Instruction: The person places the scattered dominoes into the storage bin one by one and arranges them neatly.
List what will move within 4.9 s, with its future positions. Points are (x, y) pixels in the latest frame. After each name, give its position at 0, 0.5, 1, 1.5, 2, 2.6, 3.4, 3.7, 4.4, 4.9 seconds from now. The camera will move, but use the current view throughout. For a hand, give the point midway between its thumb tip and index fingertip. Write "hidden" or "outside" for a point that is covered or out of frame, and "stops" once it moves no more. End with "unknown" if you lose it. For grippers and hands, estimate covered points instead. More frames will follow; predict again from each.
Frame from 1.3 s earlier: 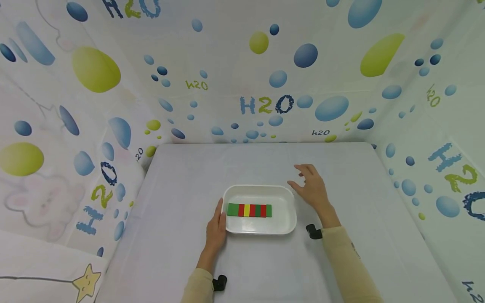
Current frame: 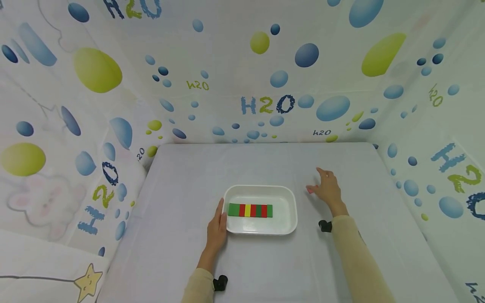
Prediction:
pink domino: (312, 190) (313, 190) (313, 189) (312, 189) (315, 189) (316, 191) (314, 186) (311, 186) (294, 188) (286, 192)
right hand: (307, 177) (308, 186) (308, 190) (307, 190) (310, 190) (312, 191) (308, 187) (304, 187) (288, 189) (279, 193)

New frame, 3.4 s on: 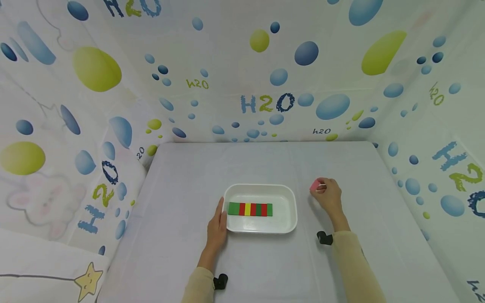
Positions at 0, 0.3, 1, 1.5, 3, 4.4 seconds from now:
pink domino: (314, 185) (311, 185) (294, 187) (286, 191) (275, 205) hidden
right hand: (309, 186) (305, 186) (288, 188) (279, 192) (268, 207) (270, 212)

